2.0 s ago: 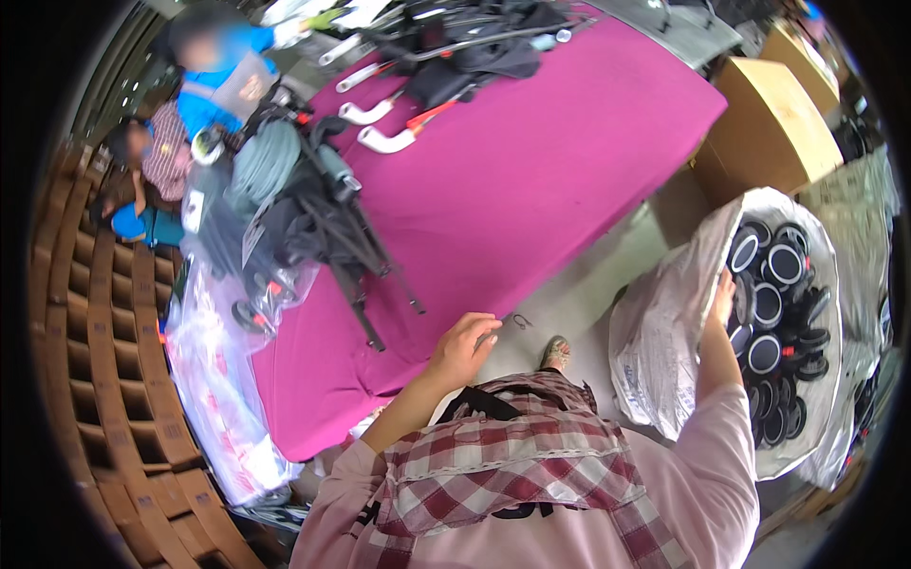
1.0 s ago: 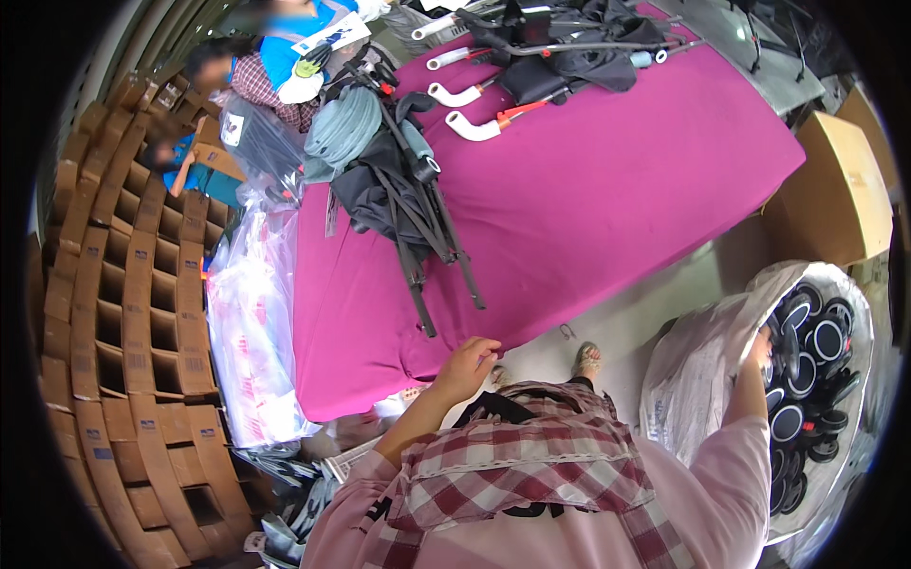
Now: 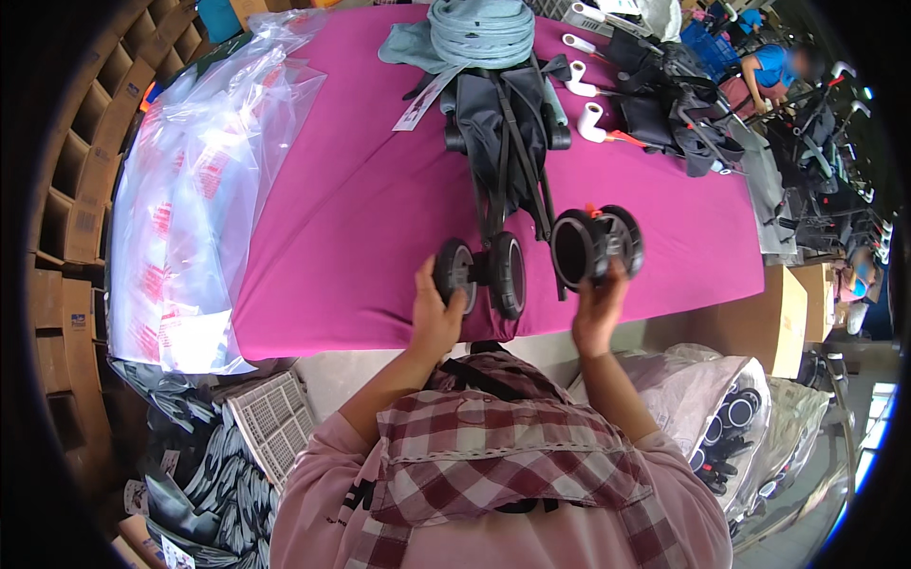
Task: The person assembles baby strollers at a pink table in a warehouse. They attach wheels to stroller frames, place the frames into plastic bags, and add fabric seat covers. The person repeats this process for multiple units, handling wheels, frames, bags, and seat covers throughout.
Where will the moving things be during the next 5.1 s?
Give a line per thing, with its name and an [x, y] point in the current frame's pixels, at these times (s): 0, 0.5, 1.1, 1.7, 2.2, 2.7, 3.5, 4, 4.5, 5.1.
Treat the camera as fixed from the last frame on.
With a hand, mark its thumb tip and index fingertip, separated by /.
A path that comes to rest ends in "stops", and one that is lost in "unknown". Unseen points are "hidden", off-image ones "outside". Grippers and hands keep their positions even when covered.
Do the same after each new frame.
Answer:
black double wheel with red brake: [480, 276] [469, 269] [431, 265] [396, 241] stops
black double wheel with red brake: [598, 246] [539, 262] [488, 268] [459, 253] stops
folded black stroller with gray-green canopy: [495, 117] [495, 117] [450, 117] [442, 116] stops
clear plastic bag with red print: [206, 199] [206, 199] [206, 199] [205, 203] [170, 235] [265, 179] [217, 418] [301, 568] [350, 487] [285, 492]
left hand: [462, 289]/[437, 258] [460, 283]/[441, 276] [327, 250]/[306, 234] [276, 252]/[275, 248] [169, 329]/[150, 326] [292, 233]/[288, 224] [249, 492]/[225, 479] [315, 475]/[261, 462] [340, 417]/[317, 400] [269, 475]/[266, 469]
right hand: [581, 286]/[601, 261] [544, 286]/[551, 276] [482, 295]/[484, 310] [490, 247]/[487, 252] [339, 262]/[336, 261] [459, 278]/[455, 276] [293, 286]/[298, 298] [280, 465]/[314, 465] [392, 374]/[402, 367] [305, 283]/[290, 273]

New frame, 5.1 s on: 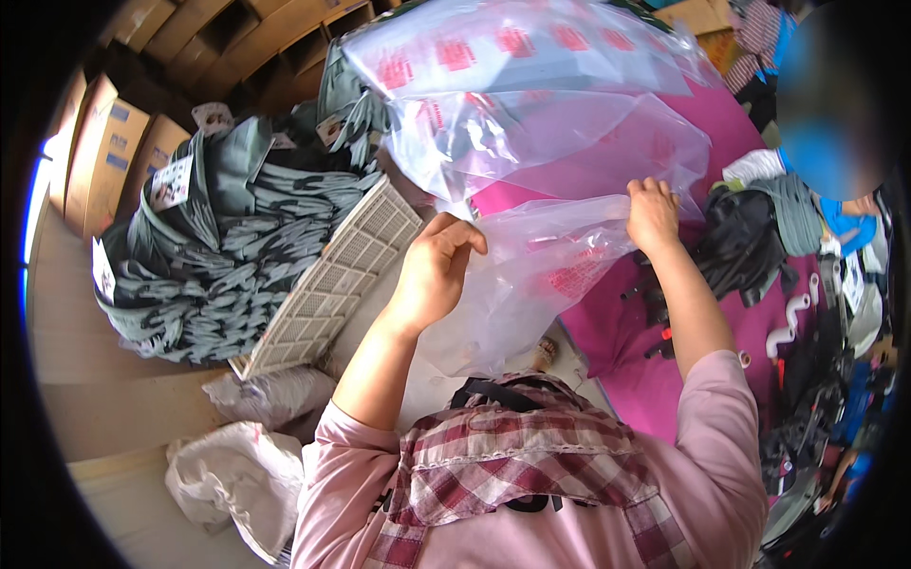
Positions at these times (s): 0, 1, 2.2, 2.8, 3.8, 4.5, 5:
clear plastic bag with red print: [534, 270] [445, 306] [601, 281] [702, 251] [700, 207] stops
left hand: [465, 246]/[474, 240] [355, 336]/[364, 332] [655, 223]/[666, 177] [771, 171]/[765, 148] [685, 173]/[684, 156] [755, 234]/[767, 229] [787, 407]/[797, 406]
right hand: [629, 206]/[627, 189] [507, 221]/[512, 214] [579, 348]/[586, 334] [755, 279]/[754, 274] [728, 268]/[712, 277] [649, 419]/[644, 424] [752, 465]/[762, 472]

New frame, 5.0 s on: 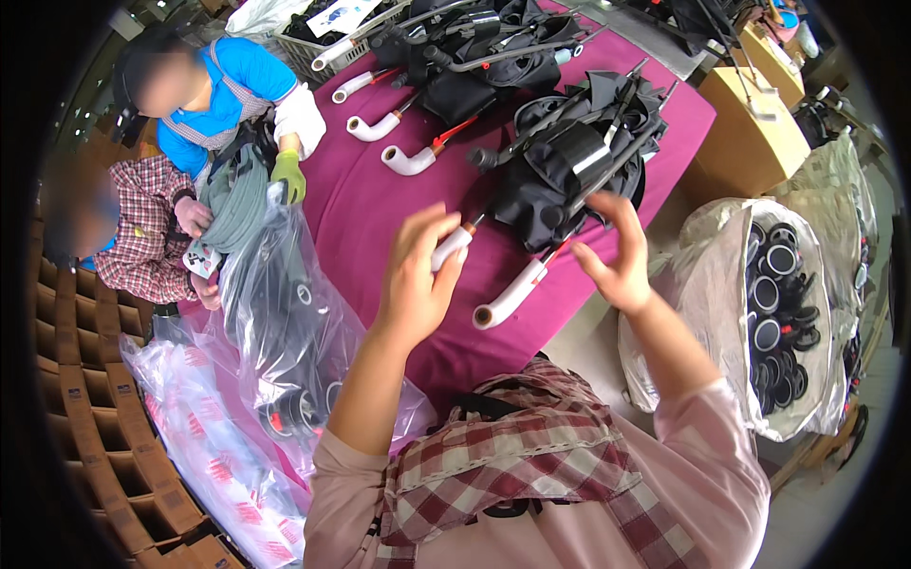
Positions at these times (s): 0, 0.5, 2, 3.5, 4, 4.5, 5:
folded black stroller frame with white handles: [569, 164] [583, 161] [502, 241] [437, 316] [310, 315] [298, 387] [298, 387]
left hand: [460, 249]/[455, 219] [504, 211]/[506, 210] [363, 362]/[351, 355] [345, 402]/[334, 395] [352, 479]/[348, 473] outside outside
right hand: [570, 250]/[584, 217] [516, 302]/[523, 296] [584, 238]/[593, 218] [568, 353]/[569, 359] [388, 324]/[403, 324] [353, 435]/[369, 431] [363, 516]/[373, 507]

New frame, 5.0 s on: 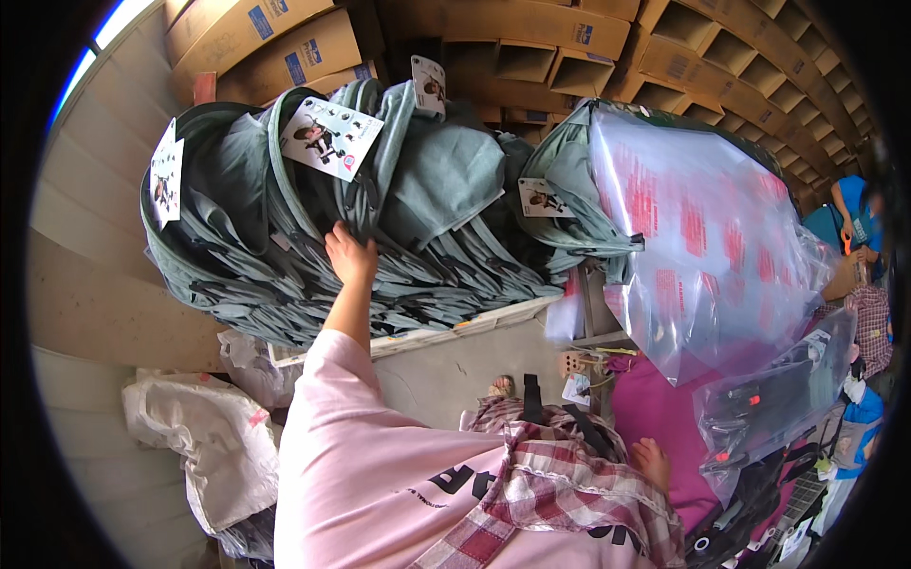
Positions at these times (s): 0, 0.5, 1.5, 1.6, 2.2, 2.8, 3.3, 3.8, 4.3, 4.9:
folded black stroller frame with white handles: [754, 505] [754, 505] [754, 505] [754, 505] [754, 505] [754, 505] [754, 505] [754, 505] [754, 505] [695, 531]
gray-green fabric cover with tag: [342, 171] [375, 151] [768, 502] [769, 502] [805, 498] [729, 555] outside [773, 534] [777, 494] [768, 513]
left hand: [369, 242]/[338, 222] [410, 213]/[391, 213] [709, 433]/[721, 432] [711, 435]/[722, 434] [783, 426]/[767, 424] [746, 476]/[761, 448] [772, 544]/[783, 516] [782, 501]/[785, 487] [799, 456]/[804, 449] [761, 511]/[779, 503]
right hand: [654, 439]/[642, 439] [615, 430]/[614, 428] [734, 533]/[735, 505] [738, 534]/[738, 505] [751, 542]/[754, 557] outside outside [758, 555]/[766, 539] [785, 503]/[784, 500] outside

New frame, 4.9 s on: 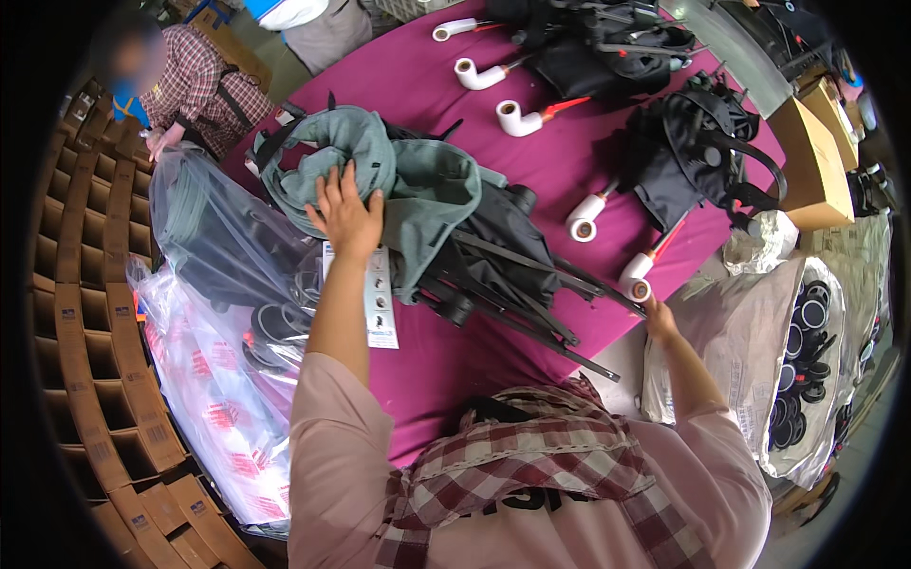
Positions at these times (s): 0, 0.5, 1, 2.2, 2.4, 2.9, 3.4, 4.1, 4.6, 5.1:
folded black stroller frame with white handles: [477, 256] [452, 260] [416, 234] stops
gray-green fabric cover with tag: [370, 185] [347, 145] stops
black double wheel with red brake: hidden hidden hidden [746, 349] [746, 349] [788, 317] [469, 435] [485, 359] [458, 384] [431, 389]
black double wheel with red brake: hidden hidden hidden [720, 366] [728, 360] [824, 308] [630, 283] [558, 261] [558, 261] [553, 268]
left hand: [378, 195]/[349, 164] [527, 349]/[524, 322] [590, 386]/[602, 363] [672, 379]/[677, 363] [643, 392]/[646, 374] [601, 414]/[608, 391] [441, 439]/[426, 428] [476, 376]/[441, 361] [440, 394]/[419, 371] [418, 412]/[394, 389]
right hand: [641, 300]/[641, 305] [598, 347]/[601, 343] [714, 374]/[722, 358] [735, 359]/[743, 354] [731, 367]/[737, 357] [806, 346]/[805, 335] [646, 324]/[635, 317] [535, 358]/[536, 350] [602, 274]/[595, 247] [565, 246]/[554, 222]

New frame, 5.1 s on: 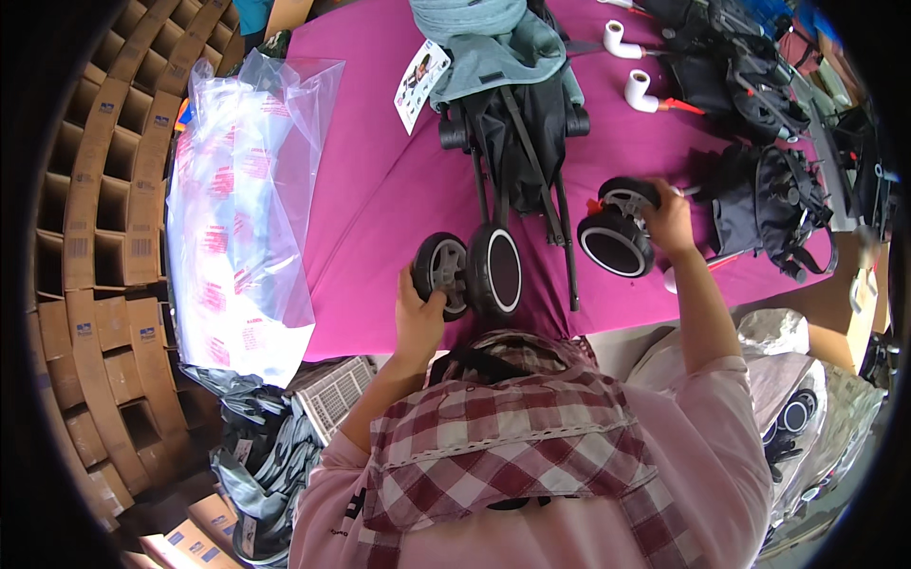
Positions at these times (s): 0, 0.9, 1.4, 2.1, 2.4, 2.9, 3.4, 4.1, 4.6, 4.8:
black double wheel with red brake: [468, 273] [502, 262] stops
black double wheel with red brake: [621, 228] [571, 263] stops
clear plastic bag with red print: [256, 206] [256, 206] [277, 230] [324, 273] [298, 290] [307, 301] [358, 368] [390, 440] [398, 429] [417, 404]
left hand: [440, 294]/[425, 261] [469, 288]/[453, 258] [315, 274]/[294, 261] [283, 393]/[263, 396] [352, 272]/[326, 249] [349, 307]/[350, 302] [444, 409]/[438, 406] [381, 449]/[385, 442] [385, 419]/[393, 432] [391, 426]/[394, 429]
right hand: [646, 209]/[645, 183] [525, 279]/[523, 247] [535, 257]/[545, 239] [415, 205]/[432, 209] [403, 261]/[401, 262] [421, 251]/[421, 258] [376, 348]/[384, 345] [398, 447]/[408, 443] [415, 417]/[430, 414] [428, 374]/[441, 378]

